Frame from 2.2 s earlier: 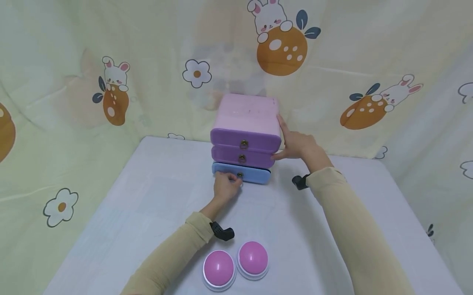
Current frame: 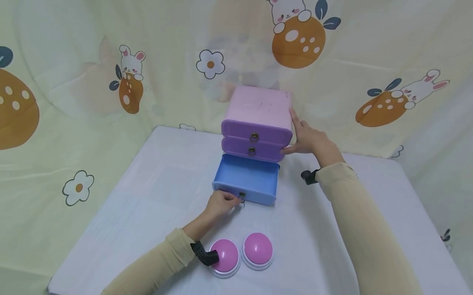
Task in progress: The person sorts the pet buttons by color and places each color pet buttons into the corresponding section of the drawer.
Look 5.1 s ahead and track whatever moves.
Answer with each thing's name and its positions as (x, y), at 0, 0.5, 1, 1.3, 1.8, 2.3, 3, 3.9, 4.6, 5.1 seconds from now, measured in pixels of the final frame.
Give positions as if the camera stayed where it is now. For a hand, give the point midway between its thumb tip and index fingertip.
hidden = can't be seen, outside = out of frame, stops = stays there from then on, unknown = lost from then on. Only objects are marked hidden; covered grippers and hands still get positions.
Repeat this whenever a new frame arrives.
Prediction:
pink round pet button: (225, 257) (225, 257) (225, 257) (225, 257) (226, 259) (228, 259) (225, 224) (226, 170) (235, 172) (237, 177)
left hand: (247, 200) (246, 201) (247, 224) (245, 251) (243, 260) (241, 261) (237, 226) (239, 169) (247, 170) (248, 175)

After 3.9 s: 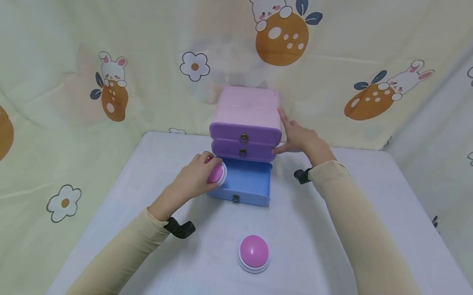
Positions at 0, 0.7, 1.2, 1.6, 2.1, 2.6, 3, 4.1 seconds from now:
pink round pet button: (216, 173) (225, 174) (227, 180) (227, 181) (226, 181) (222, 181) stops
left hand: (229, 171) (238, 171) (239, 177) (239, 179) (239, 179) (244, 174) (268, 238) (268, 262)

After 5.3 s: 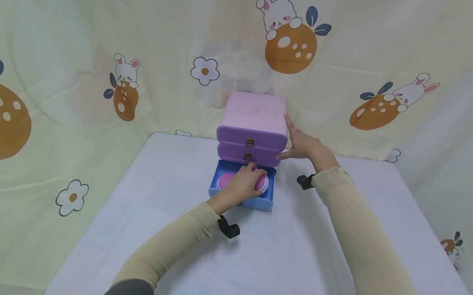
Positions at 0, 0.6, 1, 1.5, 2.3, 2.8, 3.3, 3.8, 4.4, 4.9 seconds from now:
blue plastic drawer: (242, 188) (242, 188) (242, 188) (242, 188) (242, 185) (244, 182) (245, 179) (246, 176) (247, 173) (247, 171)
pink round pet button: (228, 182) (228, 182) (228, 182) (228, 182) (229, 178) (231, 173) (234, 169) (234, 165) hidden hidden
pink round pet button: (257, 182) (259, 189) (255, 190) (255, 190) (255, 186) (257, 179) (258, 174) (259, 170) hidden hidden
left hand: (272, 181) (273, 189) (268, 183) (222, 184) (227, 178) (228, 173) (231, 167) (232, 163) (233, 159) (233, 158)

